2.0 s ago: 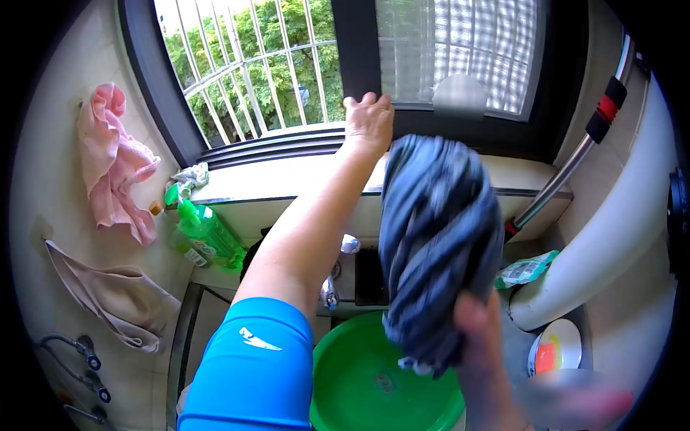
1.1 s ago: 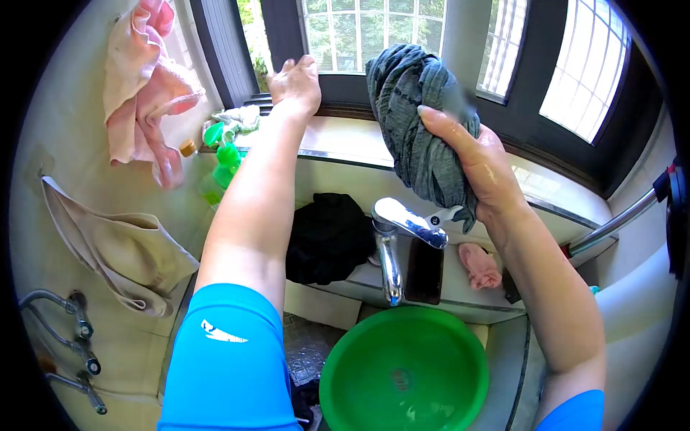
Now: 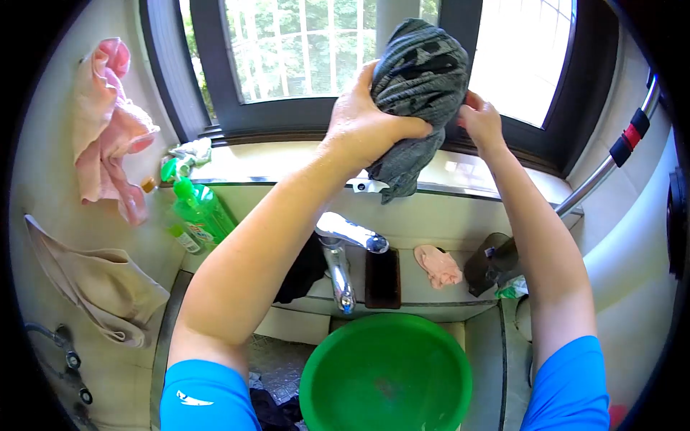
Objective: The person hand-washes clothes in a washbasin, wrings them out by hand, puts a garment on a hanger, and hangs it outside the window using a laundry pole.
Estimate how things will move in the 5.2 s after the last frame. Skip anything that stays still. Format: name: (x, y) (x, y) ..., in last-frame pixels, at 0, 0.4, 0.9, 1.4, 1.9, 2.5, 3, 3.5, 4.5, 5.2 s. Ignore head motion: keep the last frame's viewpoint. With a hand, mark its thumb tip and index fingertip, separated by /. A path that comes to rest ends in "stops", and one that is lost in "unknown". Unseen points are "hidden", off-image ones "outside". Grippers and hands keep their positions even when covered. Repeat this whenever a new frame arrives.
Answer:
grey T-shirt: (416, 102) (419, 114) (372, 155) (414, 155) (465, 160) (441, 173) (488, 169) (450, 179) (440, 407) outside
black-framed sliding glass window pane: (329, 54) (284, 34) stops
black-framed sliding mesh window panel: (512, 59) (512, 59) (485, 83) (494, 102) (486, 88) (489, 95) (501, 78) hidden hidden hidden
left hand: (426, 131)/(393, 75) (435, 132)/(406, 83) (377, 176)/(371, 128) (422, 153)/(421, 126) (474, 176)/(460, 139) (444, 176)/(442, 149) (498, 175)/(486, 144) (461, 194)/(453, 154) (436, 404)/(425, 368) outside
right hand: (459, 107)/(465, 94) (424, 93)/(414, 87) (428, 54)/(382, 52) (432, 72)/(416, 74) (537, 127)/(551, 130) (535, 122)/(541, 131) (491, 130)/(491, 116) (410, 113)/(401, 105) (459, 417)/(450, 364) (522, 429)/(487, 425)

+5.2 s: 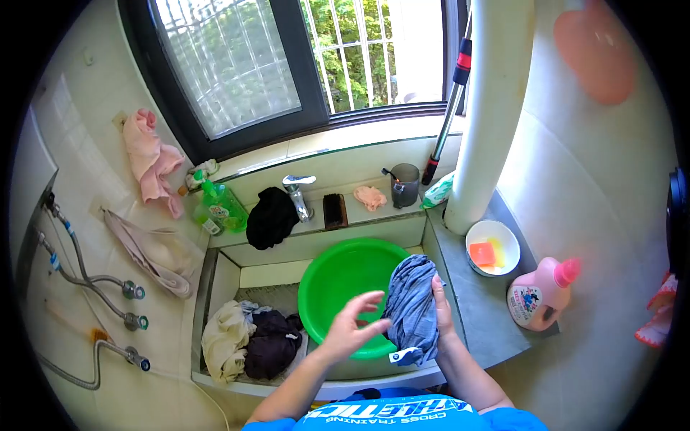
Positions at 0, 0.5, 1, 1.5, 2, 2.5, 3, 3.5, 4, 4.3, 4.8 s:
grey T-shirt: (412, 309) (415, 330) (404, 338) (396, 332) (377, 330) (373, 334) (364, 312) (335, 378) outside outside outside
left hand: (385, 325)/(381, 295) (394, 352)/(379, 320) (386, 347)/(382, 326) (380, 354)/(380, 313) (370, 339)/(369, 306) (349, 327)/(361, 307) (330, 343)/(326, 300) (354, 393)/(307, 358) outside outside outside
right hand: (438, 276)/(411, 279) (430, 303)/(421, 299) (421, 316)/(421, 299) (418, 314)/(410, 300) (405, 314)/(389, 308) (393, 322)/(398, 304) (396, 294)/(393, 285) (344, 379)/(330, 364) outside outside outside

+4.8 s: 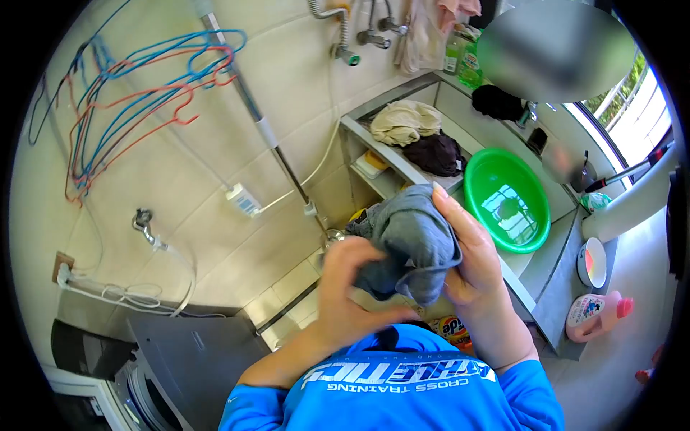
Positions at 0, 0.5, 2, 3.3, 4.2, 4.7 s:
grey T-shirt: (404, 242) (282, 295) (288, 302) (277, 349) (293, 289) (301, 299)
left hand: (409, 304)/(383, 256) (250, 311)/(246, 302) (267, 337)/(258, 329) (235, 361)/(243, 358) (240, 319)/(246, 320) (279, 316)/(279, 308)
right hand: (444, 185)/(414, 200) (324, 232)/(305, 244) (280, 248)/(299, 251) (306, 318)/(295, 313) (355, 226)/(358, 244) (276, 299)/(303, 287)

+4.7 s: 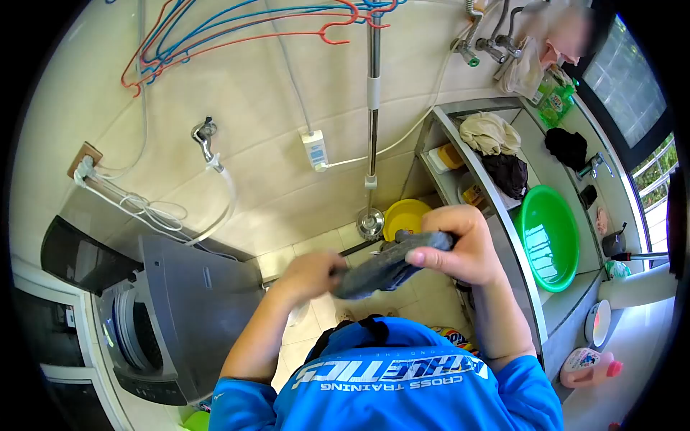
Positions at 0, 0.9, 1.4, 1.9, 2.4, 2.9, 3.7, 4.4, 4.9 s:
grey T-shirt: (388, 266) (309, 255) (298, 258) (348, 267) (319, 289) (273, 311) (261, 286) (276, 260) (252, 235)
red clothes hanger: (229, 34) (229, 34) (229, 34) (229, 34) (229, 34) (216, 20) (344, 155) (366, 272) (352, 265)
left hand: (335, 277)/(337, 269) (258, 246)/(255, 239) (256, 265)/(242, 267) (286, 277)/(292, 275) (260, 276)/(264, 266) (263, 295)/(262, 282) (244, 250)/(242, 244) (266, 222)/(256, 210) (291, 243)/(282, 231)
right hand: (410, 258)/(429, 253) (340, 212)/(333, 206) (387, 206)/(381, 201) (380, 210)/(371, 212) (373, 251)/(370, 244) outside (405, 213)/(405, 189) (384, 285)/(383, 289) (332, 259)/(341, 285)

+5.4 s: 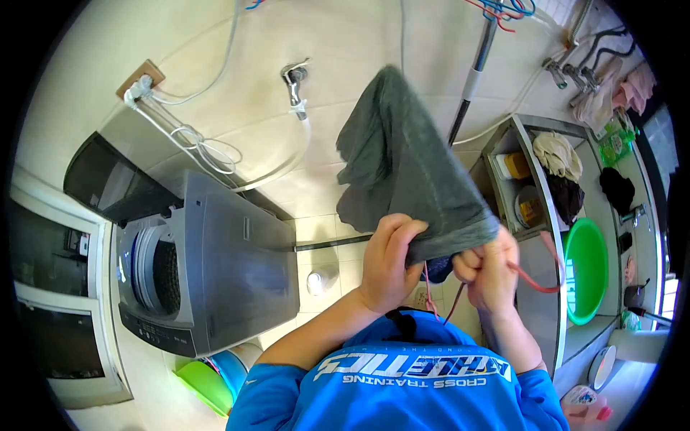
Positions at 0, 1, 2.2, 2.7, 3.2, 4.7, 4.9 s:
grey T-shirt: (410, 172) (535, 234) (497, 331) outside outside outside outside
red clothes hanger: (480, 264) (565, 209) (493, 391) (423, 429) outside outside outside
left hand: (420, 253)/(422, 224) (496, 277)/(497, 251) (535, 199)/(529, 204) (439, 428)/(459, 411) outside outside outside
right hand: (489, 221)/(483, 248) (567, 181)/(563, 188) (501, 404)/(490, 395) outside outside outside unknown

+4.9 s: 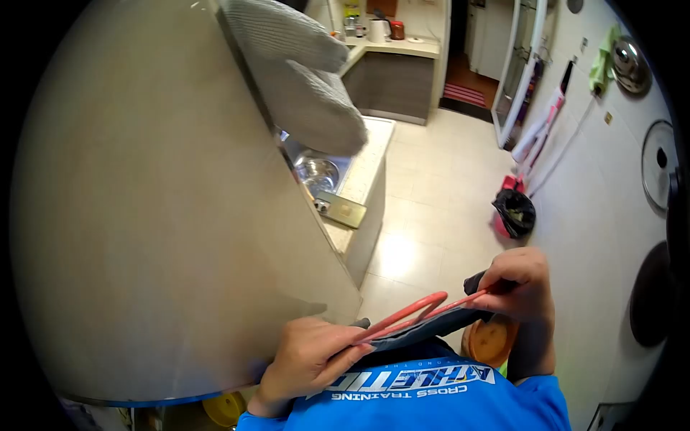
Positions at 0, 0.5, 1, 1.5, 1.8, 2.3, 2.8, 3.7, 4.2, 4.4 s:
grey T-shirt: (420, 329) (378, 258) (433, 276) (469, 403) outside outside outside outside outside outside
red clothes hanger: (410, 320) (398, 262) (452, 288) (476, 429) outside outside outside hidden outside hidden
left hand: (364, 348)/(365, 341) (367, 314)/(360, 310) (474, 345)/(465, 351) outside outside outside outside unknown
right hand: (469, 303)/(489, 292) (402, 191)/(391, 192) (256, 160)/(250, 155) (250, 172)/(247, 167) (260, 169)/(259, 165) (265, 164)/(267, 161) (297, 210)/(301, 207) outside outside outside

